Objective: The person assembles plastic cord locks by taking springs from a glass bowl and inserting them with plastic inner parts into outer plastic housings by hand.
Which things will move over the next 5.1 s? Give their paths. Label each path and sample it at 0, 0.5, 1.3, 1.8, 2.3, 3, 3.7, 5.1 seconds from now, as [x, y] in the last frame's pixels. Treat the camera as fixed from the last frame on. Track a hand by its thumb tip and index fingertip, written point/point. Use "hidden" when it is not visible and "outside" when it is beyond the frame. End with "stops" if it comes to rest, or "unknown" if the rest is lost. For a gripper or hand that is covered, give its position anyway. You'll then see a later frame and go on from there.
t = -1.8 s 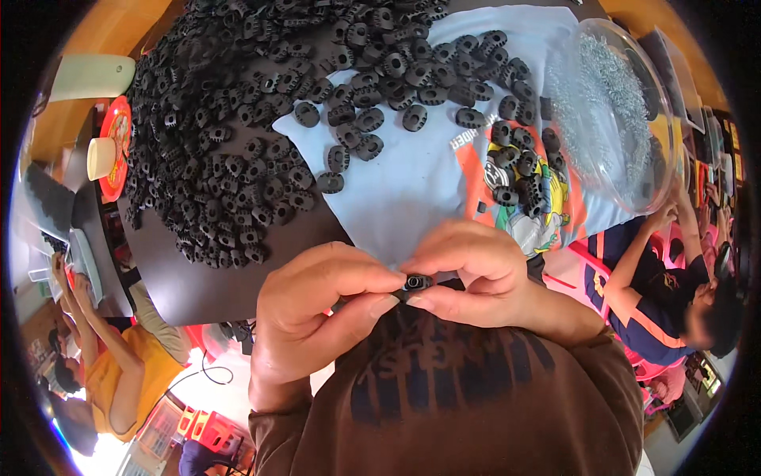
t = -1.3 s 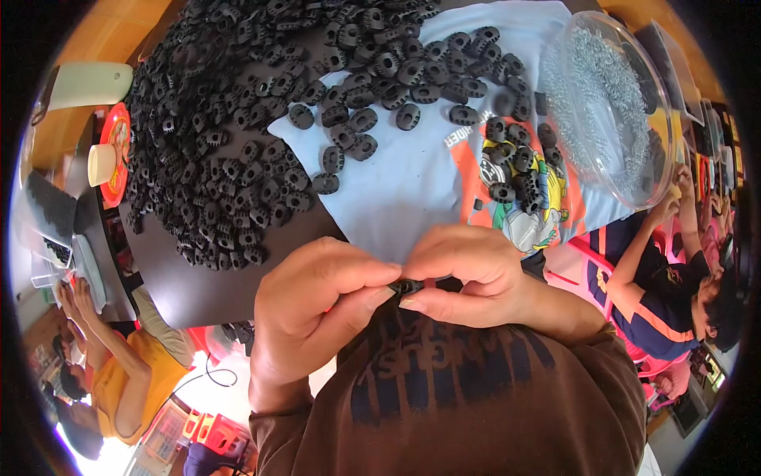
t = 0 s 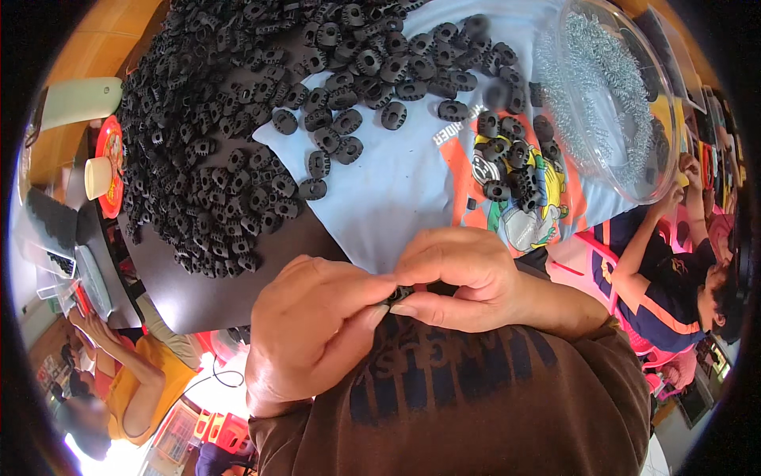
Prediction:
left hand: [365, 307]/[384, 283] [371, 301]/[379, 282] [359, 304]/[380, 275] [392, 297]/[394, 262] [397, 279]/[387, 256] [332, 195]/[321, 141] [430, 107]/[458, 82] [366, 284]/[352, 253]
right hand: [399, 309]/[393, 287] [403, 308]/[394, 284] [398, 307]/[394, 286] [400, 311]/[396, 292] [403, 299]/[397, 280] [408, 274]/[383, 267] [395, 304]/[377, 293] [427, 257]/[411, 230]

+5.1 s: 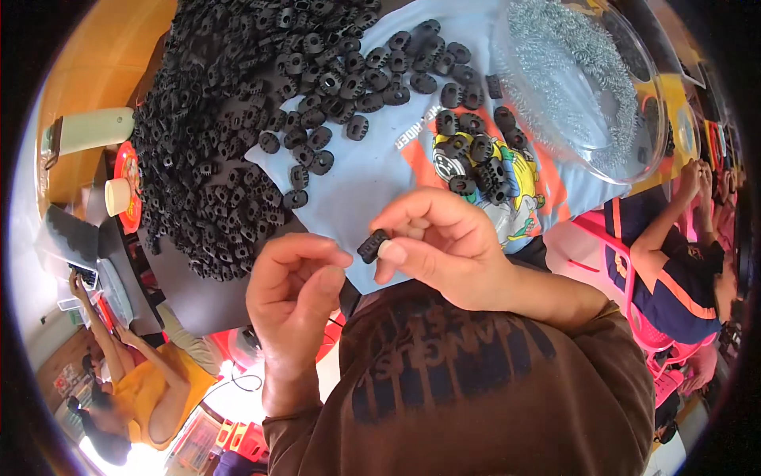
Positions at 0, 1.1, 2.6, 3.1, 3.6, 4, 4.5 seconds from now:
black cord lock housing: [372, 246] [348, 300] [347, 302] [344, 304] [346, 308] [348, 308] [352, 308]
left hand: [341, 278]/[325, 250] [567, 111]/[582, 103] [584, 80]/[572, 70] [589, 100]/[603, 94] [584, 103]/[583, 93] [597, 120]/[601, 111] [597, 99]/[604, 88]
right hand: [392, 251]/[375, 227] [364, 326]/[358, 298] [359, 323]/[351, 300] [357, 321]/[349, 299] [358, 325]/[347, 303] [361, 321]/[355, 304] [361, 324]/[355, 303]

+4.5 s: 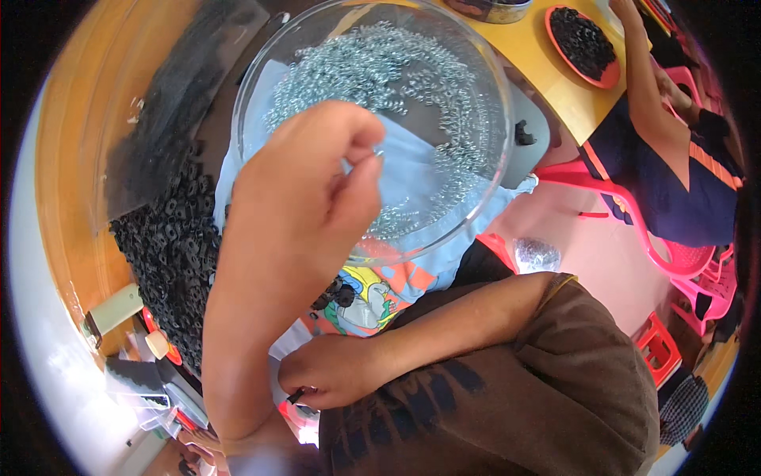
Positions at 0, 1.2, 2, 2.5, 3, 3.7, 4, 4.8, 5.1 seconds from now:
black cord lock housing: [296, 395] [304, 370] [311, 367] [318, 367] [314, 370] [302, 369] stops
small metal spring: [378, 155] [291, 373] [311, 367] [318, 366] [314, 370] [301, 370] [295, 367] stops
black plastic inner plunger: hidden hidden hidden hidden hidden [273, 370] [287, 368] [290, 366] [286, 376]
left hand: [358, 172]/[367, 144] [292, 375]/[281, 369] [310, 374]/[282, 370] [269, 354]/[249, 347] [253, 344]/[238, 341] [267, 370]/[267, 365] [283, 369]/[281, 363] [291, 367]/[274, 356] [281, 378]/[278, 367]
right hand: [305, 403]/[297, 391] [311, 376]/[300, 368] [320, 374]/[299, 364] [328, 375]/[305, 364] [323, 378]/[302, 366] [311, 375]/[293, 364] [307, 376]/[288, 364] stops

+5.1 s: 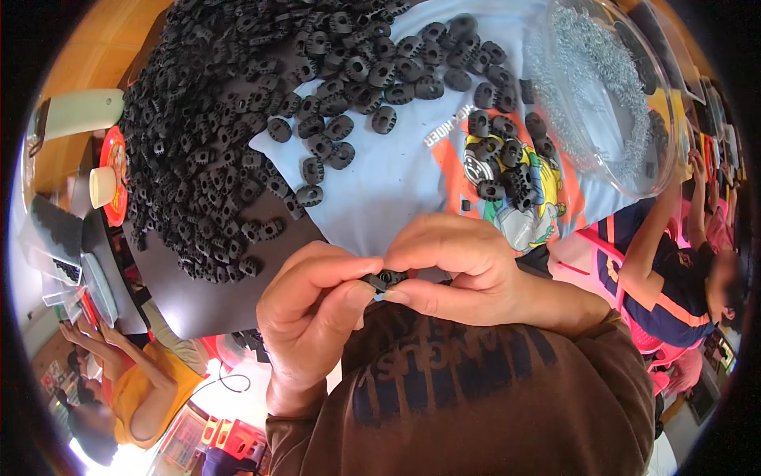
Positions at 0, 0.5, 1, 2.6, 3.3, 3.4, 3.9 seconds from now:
left hand: [361, 283]/[367, 262] [363, 278]/[369, 259] [364, 286]/[374, 259] [396, 275]/[384, 246] unknown
right hand: [398, 298]/[387, 267] [396, 298]/[387, 269] [394, 299]/[386, 274] [397, 282]/[380, 268] [399, 293]/[377, 278] [396, 300]/[378, 286] [395, 302]/[370, 284]

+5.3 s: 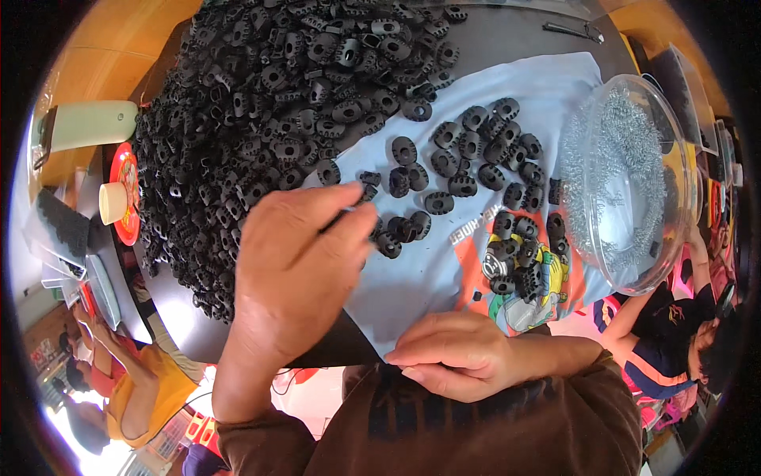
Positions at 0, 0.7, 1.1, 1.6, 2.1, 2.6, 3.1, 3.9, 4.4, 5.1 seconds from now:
black cord lock housing: [504, 224] [504, 224] [504, 224] [504, 224] [485, 239] [429, 276] [418, 353] [405, 377] stops
small metal spring: hidden hidden hidden hidden hidden hidden hidden hidden [619, 219] [613, 247]
left hand: [356, 248]/[365, 215] [364, 196]/[372, 181] [352, 207]/[368, 194] [477, 243]/[484, 219] [469, 242]/[469, 224] [403, 285]/[406, 269] [371, 368]/[381, 353] [598, 204]/[609, 191] [611, 221]/[618, 205] [614, 248]/[611, 226]
right hand: [412, 369]/[393, 356] [409, 371]/[397, 359] [402, 369]/[390, 361] [400, 384]/[393, 370] [393, 380]/[379, 367] [425, 374]/[422, 361] [410, 371]/[406, 339] [392, 388]/[382, 372] [395, 391]/[385, 375] [398, 389]/[389, 369]

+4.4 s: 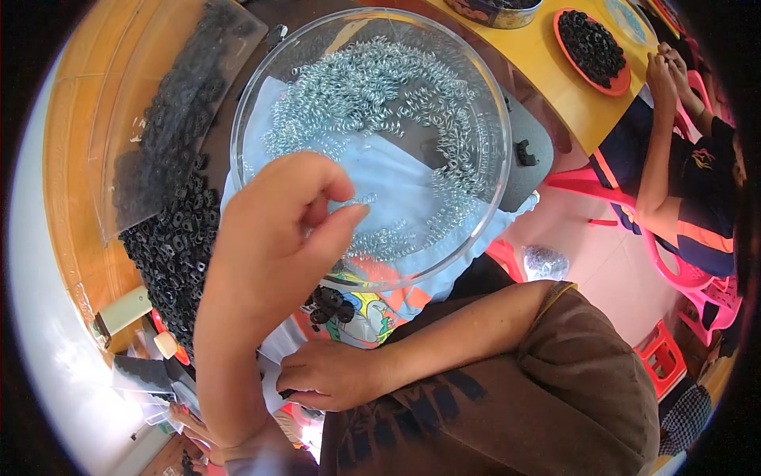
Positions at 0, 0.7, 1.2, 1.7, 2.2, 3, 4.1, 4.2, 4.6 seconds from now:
black cord lock housing: [287, 393] [289, 391] [287, 378] [297, 376] [295, 377] [306, 370] [286, 394] [285, 394] [278, 396]
small metal spring: [364, 200] [291, 273] [272, 370] [281, 379] [287, 376] [305, 371] [281, 396] stops
left hand: [346, 217]/[332, 201] [285, 276]/[272, 262] [267, 374]/[256, 366] [281, 382]/[271, 380] [286, 379]/[275, 378] [288, 385]/[274, 369] [289, 393]/[267, 389] [290, 391]/[268, 387] [272, 396]/[261, 389]
right hand: [298, 402]/[285, 392] [299, 400]/[288, 388] [299, 384]/[285, 372] [307, 382]/[287, 371] [306, 382]/[286, 374] [314, 379]/[296, 367] [290, 401]/[275, 395] stops

